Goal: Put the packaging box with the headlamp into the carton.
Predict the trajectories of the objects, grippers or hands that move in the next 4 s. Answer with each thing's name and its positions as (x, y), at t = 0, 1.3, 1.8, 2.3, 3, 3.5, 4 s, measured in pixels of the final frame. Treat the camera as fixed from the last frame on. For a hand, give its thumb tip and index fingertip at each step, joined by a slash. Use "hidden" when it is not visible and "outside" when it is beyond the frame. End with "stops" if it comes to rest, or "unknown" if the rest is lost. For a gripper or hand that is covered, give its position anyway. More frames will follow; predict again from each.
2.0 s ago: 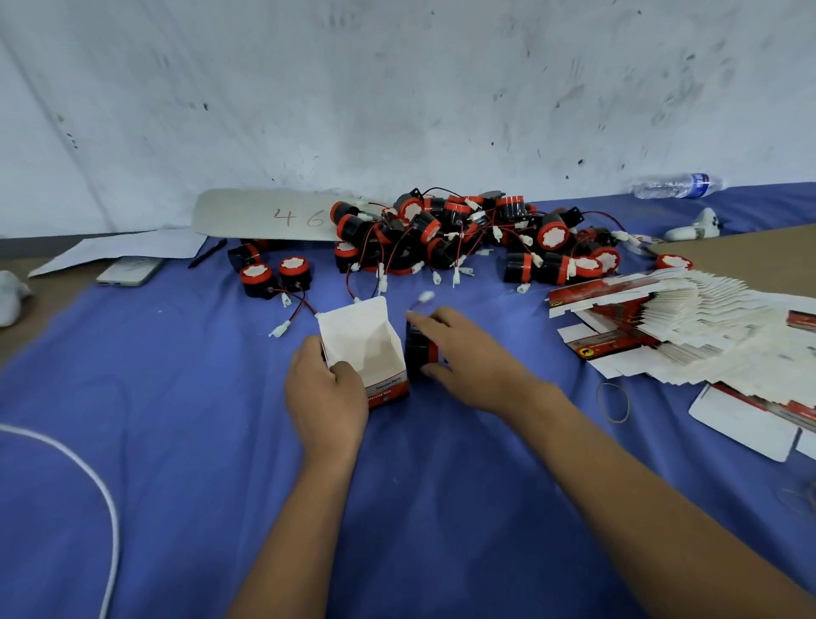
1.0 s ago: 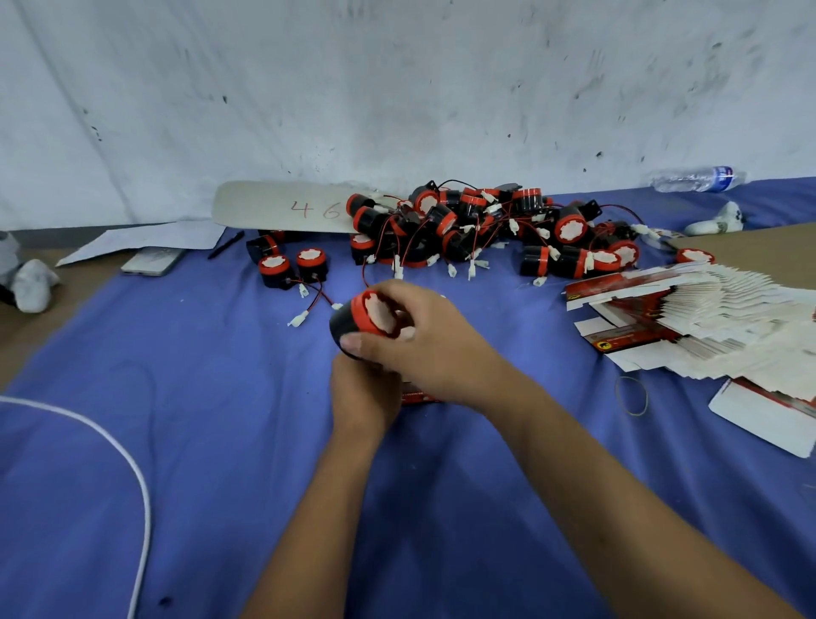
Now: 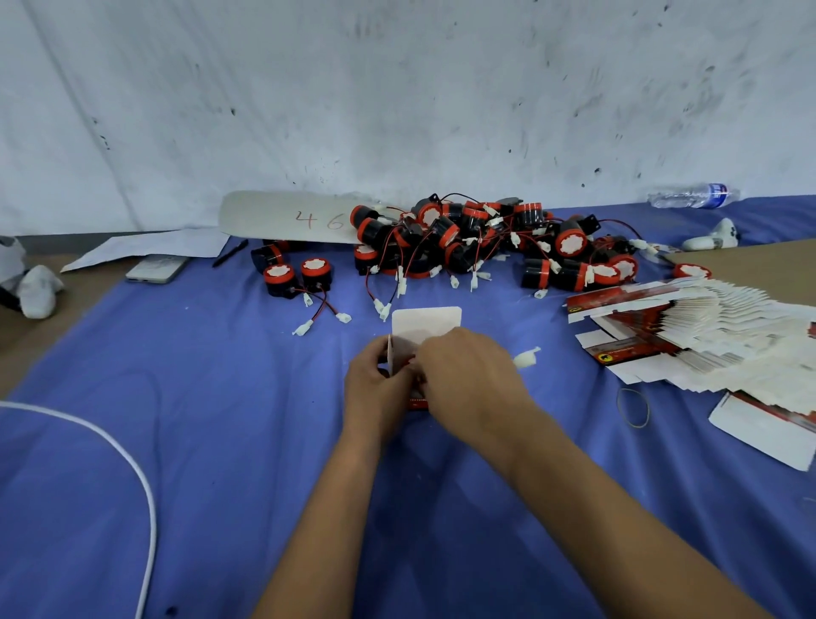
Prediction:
red and white packaging box: (416, 361) (422, 359) (424, 359) (427, 364) (427, 353) (423, 341) (436, 347)
left hand: (412, 366)/(417, 351) (421, 359)/(422, 352) (412, 357)/(421, 356) (419, 367)/(423, 353) (427, 356)/(429, 349) (423, 356)/(428, 354) (420, 354)/(437, 366)
right hand: (440, 371)/(440, 383) (437, 351)/(431, 344) (434, 369)/(427, 373) (455, 348)/(455, 353) (443, 350)/(431, 347) (425, 356)/(418, 345) (399, 324)/(424, 354)

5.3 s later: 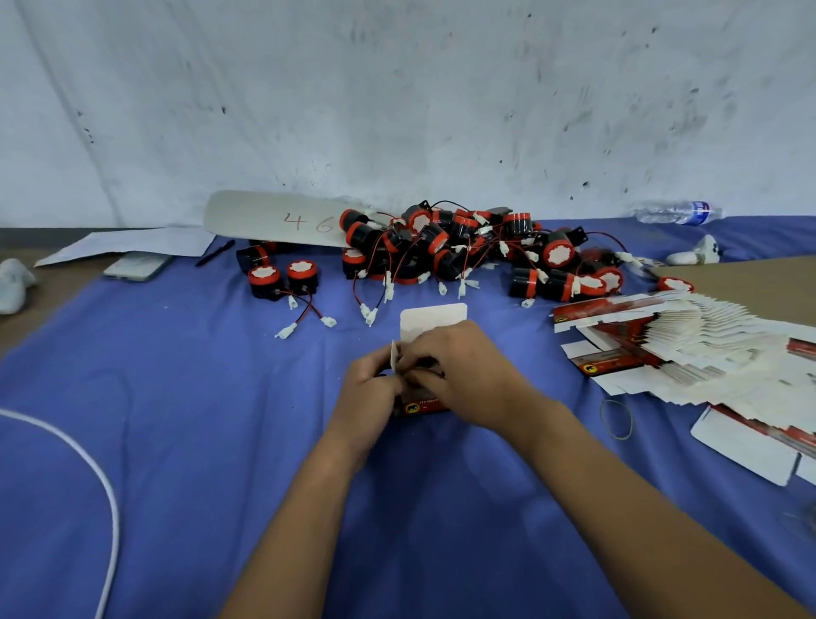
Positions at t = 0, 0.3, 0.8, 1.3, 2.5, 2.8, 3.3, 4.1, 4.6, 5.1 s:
red and white packaging box: (422, 369) (428, 370) (427, 369) (431, 365) (444, 380) (442, 380) (443, 382) (437, 401) (438, 397) (429, 389)
left hand: (406, 387)/(433, 369) (404, 368)/(427, 358) (410, 362)/(429, 366) (409, 381)/(439, 355) (423, 369)/(433, 356) (423, 370)/(435, 357) (424, 374)/(434, 354) (396, 383)/(431, 381) (448, 410)/(437, 368) (443, 409)/(432, 368)
right hand: (412, 369)/(402, 378) (411, 345)/(404, 358) (403, 359)/(401, 367) (414, 373)/(421, 397) (455, 361)/(452, 366) (464, 364)/(460, 367) (456, 367)/(471, 363) (441, 411)/(441, 386) (439, 394)/(436, 366) (438, 388)/(436, 365)

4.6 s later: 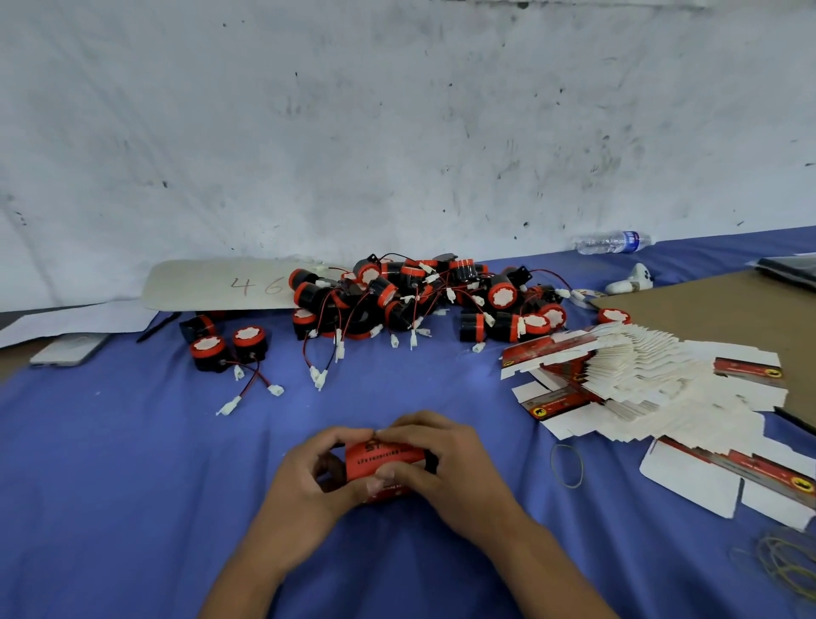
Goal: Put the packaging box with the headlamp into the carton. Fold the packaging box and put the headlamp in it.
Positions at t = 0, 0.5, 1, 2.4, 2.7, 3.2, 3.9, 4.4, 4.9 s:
red and white packaging box: (380, 467) (371, 459) (372, 456) (379, 451) (378, 457) (702, 412) hidden hidden hidden
left hand: (389, 482)/(378, 435) (387, 479)/(374, 435) (381, 464)/(376, 443) (364, 477)/(369, 463) (394, 481)/(370, 459) (682, 443)/(683, 411) outside outside (582, 381)/(557, 364)
right hand: (381, 464)/(379, 431) (379, 458)/(378, 432) (387, 455)/(388, 443) (394, 466)/(386, 459) (397, 469)/(396, 466) (734, 427)/(730, 410) outside outside (617, 365)/(595, 334)

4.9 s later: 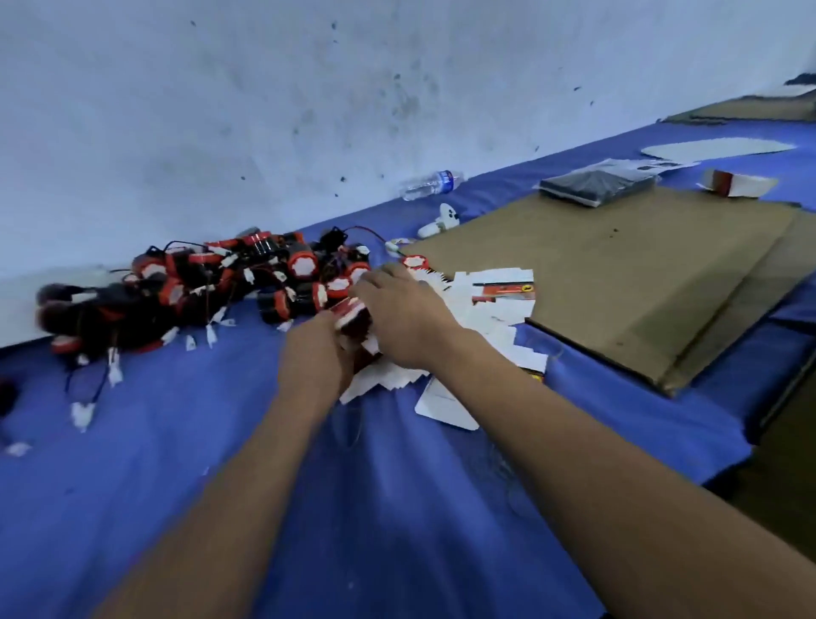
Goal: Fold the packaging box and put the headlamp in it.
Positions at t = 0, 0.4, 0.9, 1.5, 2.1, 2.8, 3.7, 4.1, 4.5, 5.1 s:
red and white packaging box: (357, 310) (333, 317) (91, 483) (72, 483) (129, 490) (97, 477) (62, 461) (125, 453) (130, 460) (105, 482)
left hand: (361, 341)/(341, 329) (297, 323)/(286, 300) (93, 500)/(114, 459) (55, 513)/(102, 465) outside/(149, 443) outside/(81, 482) (3, 521)/(43, 440) (84, 478)/(44, 415) (108, 522)/(96, 421) (28, 461)/(119, 440)
right hand: (378, 321)/(359, 294) (372, 293)/(359, 294) (109, 522)/(128, 440) (60, 580)/(90, 419) (157, 424)/(161, 438) (141, 446)/(141, 439) (80, 468)/(161, 387) (140, 432)/(126, 433) (142, 416)/(140, 426) (66, 518)/(129, 404)

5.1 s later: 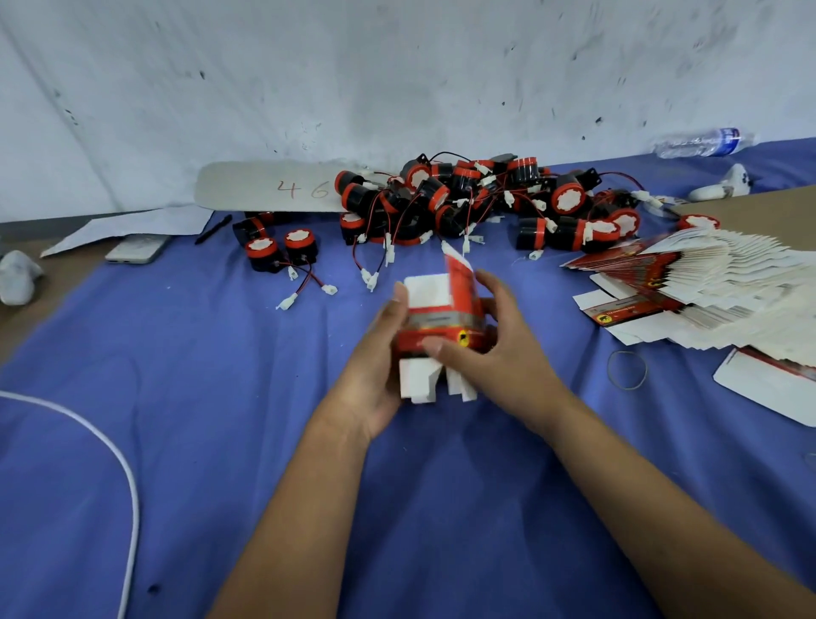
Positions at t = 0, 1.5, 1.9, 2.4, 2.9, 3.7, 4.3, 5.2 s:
red and white packaging box: (440, 329) (469, 326) (471, 314) (430, 316) (423, 326) (433, 329) (434, 327) (457, 307)
left hand: (411, 289)/(436, 302) (480, 348)/(462, 282) (467, 327)/(443, 274) (429, 301)/(408, 275) (424, 299)/(426, 293) (416, 286)/(428, 297) (425, 322)/(434, 293) (457, 325)/(402, 261)
right hand: (425, 344)/(463, 272) (491, 320)/(534, 341) (490, 303)/(487, 340) (451, 331)/(484, 340) (461, 315)/(453, 282) (475, 310)/(442, 298) (457, 319)/(443, 293) (463, 310)/(463, 291)

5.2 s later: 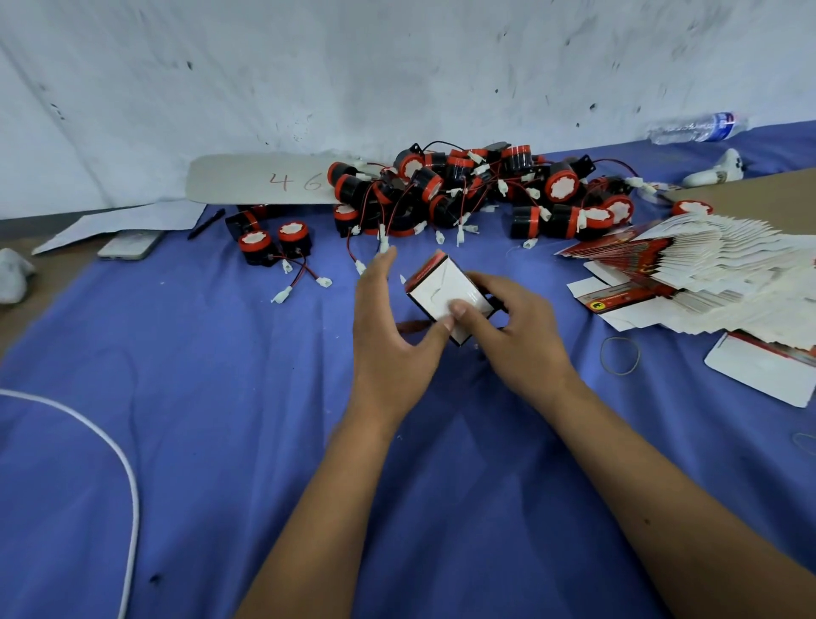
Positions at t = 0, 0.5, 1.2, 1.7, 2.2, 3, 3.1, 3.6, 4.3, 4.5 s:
red and white packaging box: (450, 296) (454, 305) (449, 315) (427, 307) (425, 290) (446, 270) (416, 277) (372, 308) (378, 322) (378, 321)
black and red headlamp: (525, 222) (525, 222) (525, 222) (525, 222) (525, 222) (497, 253) (495, 288) (439, 348) (383, 306) (386, 304)
left hand: (450, 315)/(395, 252) (446, 319)/(438, 268) (440, 337)/(440, 279) (426, 303)/(416, 297) (397, 312)/(401, 278) (413, 293)/(419, 257) (388, 304)/(388, 267) (335, 334)/(340, 298) (359, 316)/(364, 292) (356, 311)/(369, 292)
right hand: (457, 299)/(456, 280) (461, 307)/(461, 289) (444, 330)/(444, 302) (434, 370)/(428, 346) (460, 310)/(448, 294) (477, 255)/(505, 254) (474, 264)/(518, 281) (410, 354)/(448, 321) (380, 333)/(380, 286) (389, 323)/(390, 292)

